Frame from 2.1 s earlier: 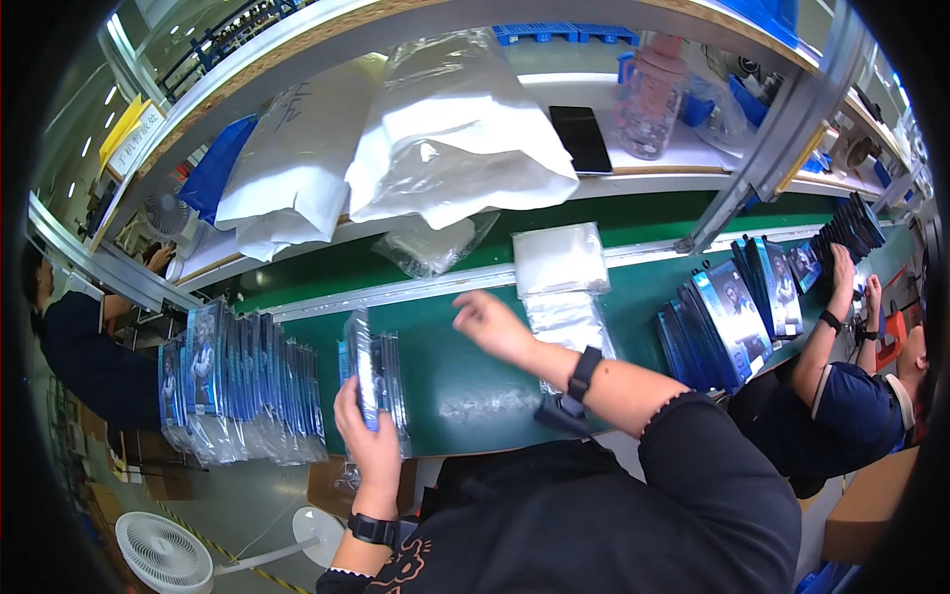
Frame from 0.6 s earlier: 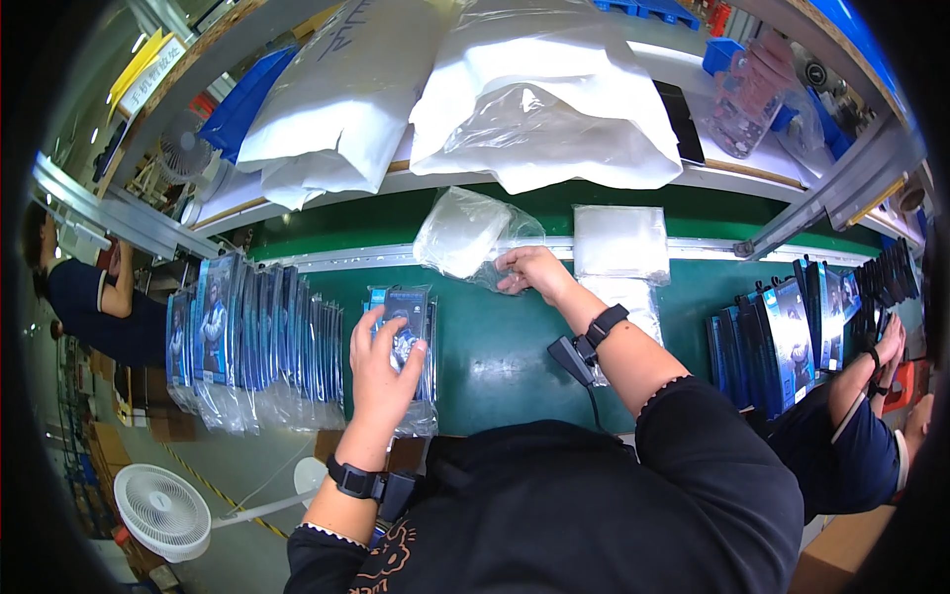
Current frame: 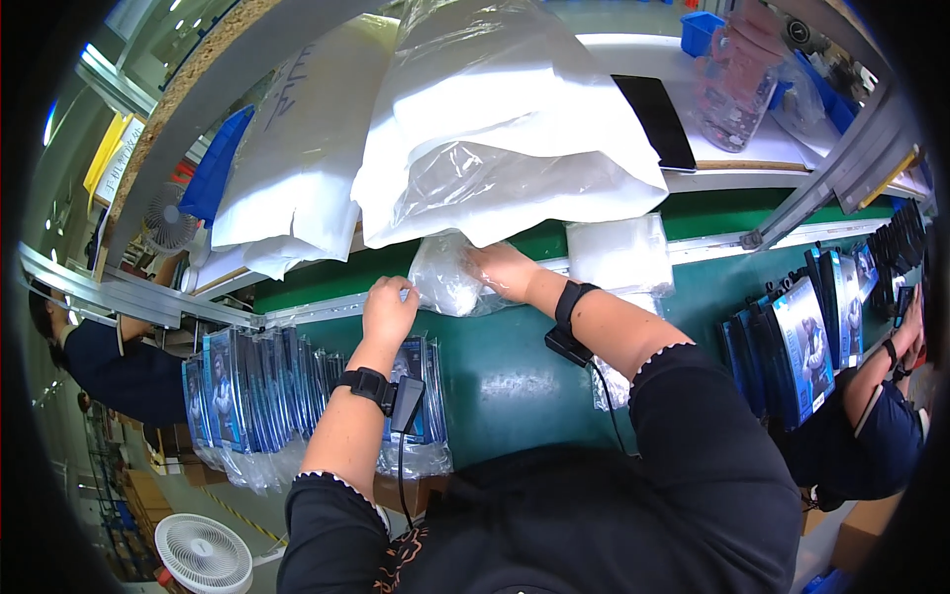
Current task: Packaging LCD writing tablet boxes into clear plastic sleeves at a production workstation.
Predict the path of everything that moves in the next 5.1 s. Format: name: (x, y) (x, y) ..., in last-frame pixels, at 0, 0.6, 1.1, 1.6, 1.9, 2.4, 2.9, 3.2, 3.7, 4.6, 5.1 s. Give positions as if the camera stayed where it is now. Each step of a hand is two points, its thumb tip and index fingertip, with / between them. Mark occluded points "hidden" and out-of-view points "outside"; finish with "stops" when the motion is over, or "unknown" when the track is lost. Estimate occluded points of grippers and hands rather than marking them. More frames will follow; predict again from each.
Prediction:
clear plastic bag of sleeves: (453, 273) (447, 285) (459, 283) (473, 283) (492, 286) (481, 269) stops
thin bunch of clear sleeves: hidden hidden hidden hidden (552, 262) (625, 275) (655, 314) (649, 338) (651, 333) (627, 348) (632, 343)
left hand: (413, 292)/(408, 289) (418, 277)/(410, 276) (431, 269)/(424, 270) (431, 260)/(422, 247) (419, 264)/(417, 252) (421, 259)/(396, 260) (594, 367)/(647, 425) (610, 311)/(628, 308) (641, 322)/(640, 307) (623, 412)/(638, 363) (625, 405)/(637, 357)
right hand: (484, 274)/(476, 266) (462, 270)/(459, 263) (487, 257)/(480, 246) (524, 262)/(514, 250) (581, 265)/(574, 246) (672, 275)/(665, 271) (688, 320)/(678, 314) (680, 376)/(673, 362) (657, 384)/(685, 331) (633, 362)/(628, 357) (664, 220)/(678, 224)

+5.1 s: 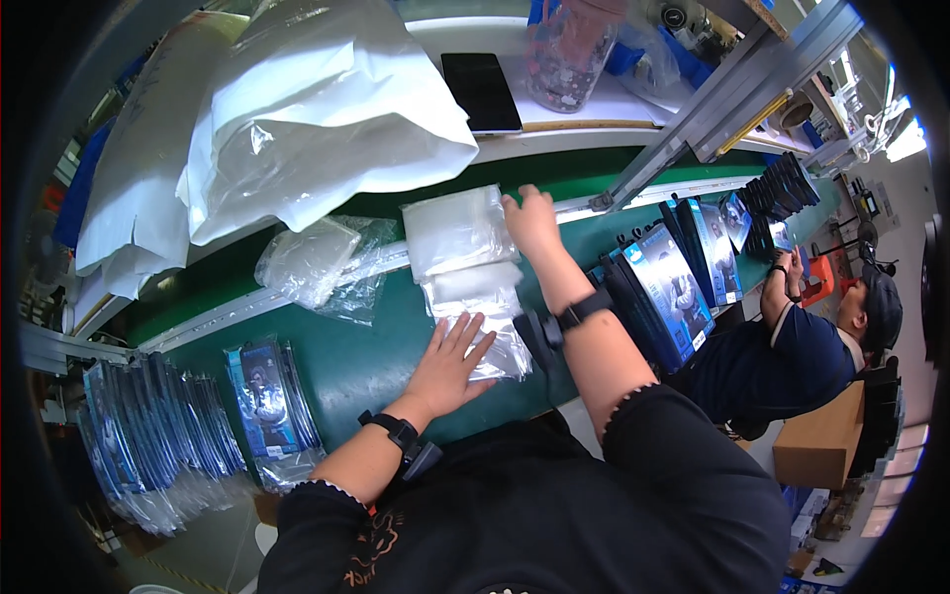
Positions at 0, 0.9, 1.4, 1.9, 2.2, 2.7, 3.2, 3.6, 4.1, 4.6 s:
thick stack of clear sleeves: (457, 230) (496, 195) (492, 196) (495, 197) (492, 204) (504, 216) (504, 225) (508, 227) (509, 230) (504, 246)
single clear plastic sleeve: hidden hidden hidden hidden hidden (446, 265) (425, 286) (431, 348) (416, 337) (405, 346)
right hand: (497, 196)/(513, 198) (490, 254)/(489, 209) (482, 209)/(487, 175) (524, 185)/(524, 197) (523, 202)/(514, 205) (546, 219)/(528, 217) (548, 230)/(523, 229) (549, 234)/(525, 231) (548, 238)/(525, 234) (546, 253)/(522, 249)

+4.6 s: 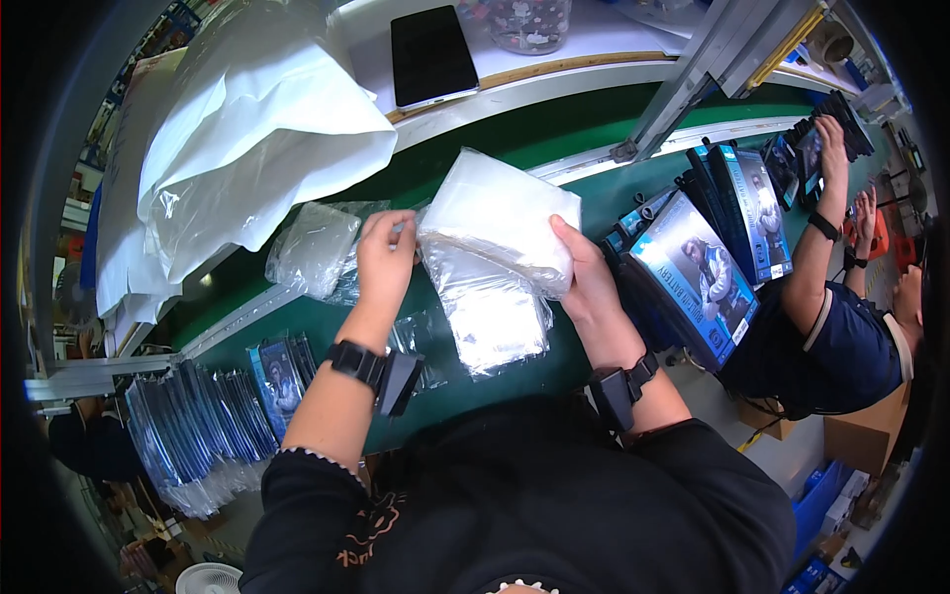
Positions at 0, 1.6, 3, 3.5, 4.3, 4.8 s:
thick stack of clear sleeves: (500, 217) (477, 220) (457, 196) stops
blue writing tablet box: (696, 276) (696, 276) (666, 355) (563, 364) (527, 382) (523, 376)
left hand: (415, 233)/(413, 221) (456, 281)/(439, 298) (469, 353)/(480, 343) (467, 330)/(468, 316) (451, 322)/(453, 313) (460, 338)/(474, 316)
right hand: (558, 218)/(536, 213) (517, 208)/(504, 206) (650, 360)/(668, 241) (583, 320)/(556, 329) (520, 353)/(511, 316) (520, 326)/(520, 311)

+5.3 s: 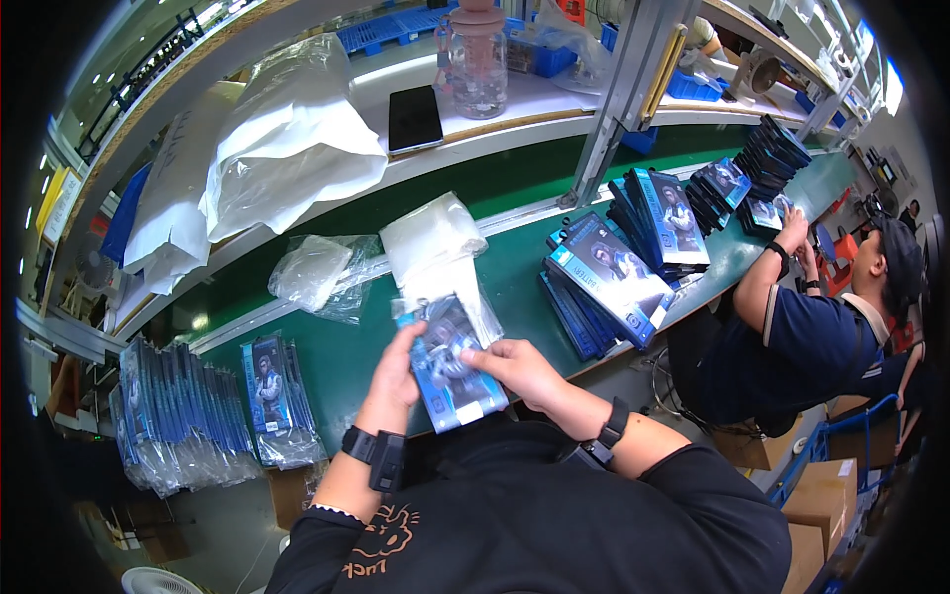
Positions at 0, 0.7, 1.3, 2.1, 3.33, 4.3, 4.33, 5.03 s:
blue writing tablet box: (451, 362) (448, 378) (270, 378) (273, 387) stops
blue writing tablet box: (612, 273) (612, 273) (612, 273) (528, 361) (448, 364) (463, 374) (451, 375) (360, 422)
left hand: (421, 321)/(441, 320) (377, 385)/(401, 378) (292, 409)/(278, 387) (431, 351)/(436, 342) (408, 345)/(411, 339) (406, 393)/(421, 388) (404, 395)/(416, 384) (332, 462)/(336, 422)
right hand: (465, 361)/(475, 368) (407, 448)/(373, 417) (547, 322)/(534, 283) (521, 311)/(501, 331) (452, 333)/(463, 345) (403, 450)/(374, 437) (409, 460)/(373, 447) (401, 381)/(389, 365)

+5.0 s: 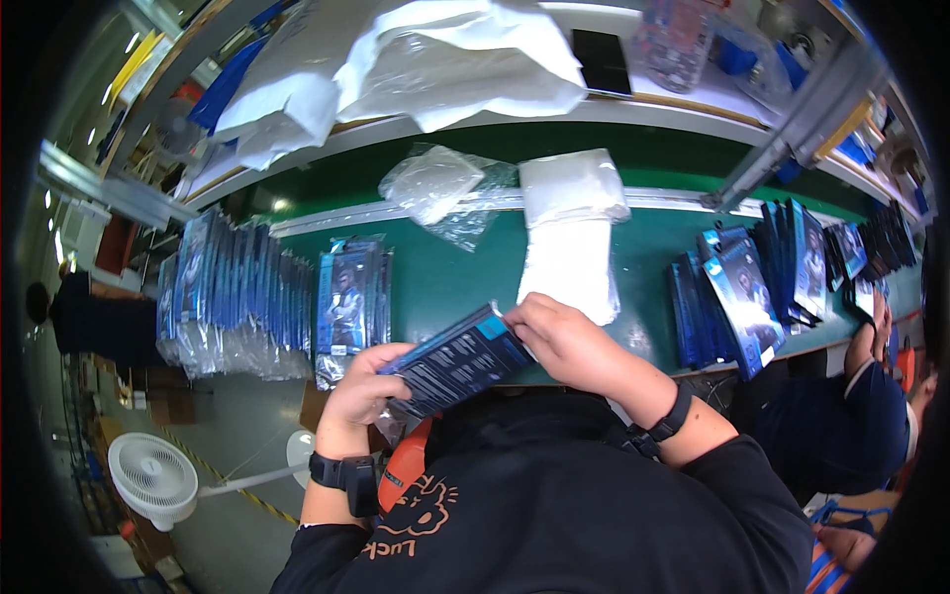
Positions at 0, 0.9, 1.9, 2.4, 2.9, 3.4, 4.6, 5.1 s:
blue writing tablet box: (454, 361) (352, 282) (360, 300) (351, 291) stops
blue writing tablet box: (745, 301) (745, 301) (745, 301) (745, 301) (736, 277) (732, 305) (584, 346) (584, 349)
left hand: (404, 393)/(423, 351) (381, 323)/(331, 271) (335, 296)/(328, 287) (328, 287)/(332, 283) (516, 344)/(531, 331) (537, 314)/(547, 307) (520, 287)/(526, 281) (549, 292)/(554, 291)
right hand: (520, 333)/(512, 311) (370, 210)/(373, 206) (380, 254)/(400, 258) (371, 268)/(384, 287) (715, 290)/(761, 248) (689, 308)/(745, 267) (584, 314)/(585, 287) (591, 316)/(585, 329)

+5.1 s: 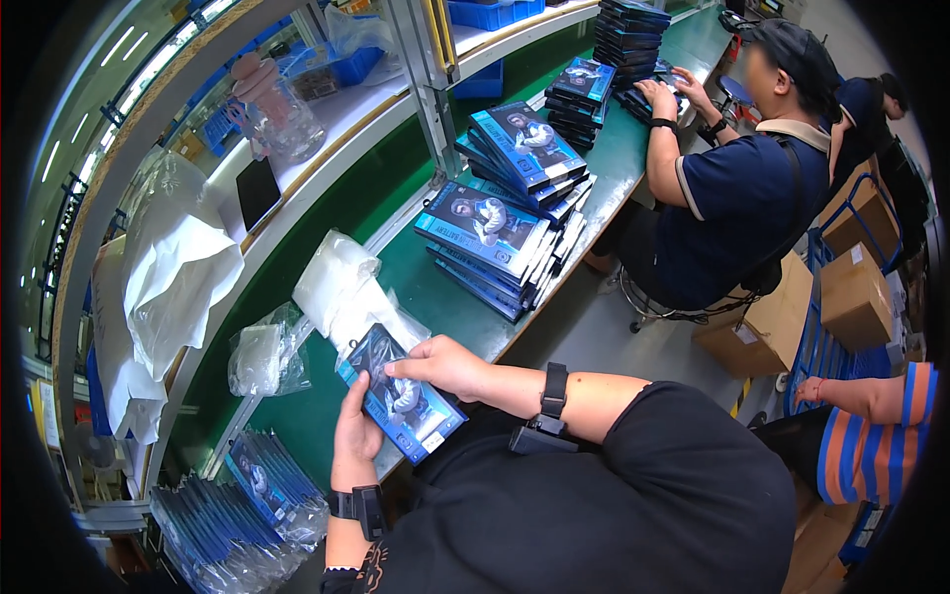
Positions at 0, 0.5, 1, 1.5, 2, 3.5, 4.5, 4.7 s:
blue writing tablet box: (401, 394) (354, 357) (404, 360) (393, 448) (238, 473) (232, 487) stops
left hand: (360, 373)/(371, 366) (332, 398)/(371, 384) (353, 408)/(373, 397) (349, 483)/(359, 440) (261, 485)/(235, 472) (477, 436)/(468, 430) (129, 393)/(138, 413) (148, 386)/(157, 398)
right hand: (389, 366)/(404, 375) (376, 390)/(346, 362) (363, 450)/(345, 436) (433, 405)/(430, 398) (430, 381)/(427, 369) (338, 478)/(352, 481) (306, 478)/(313, 481) (317, 476)/(324, 477)

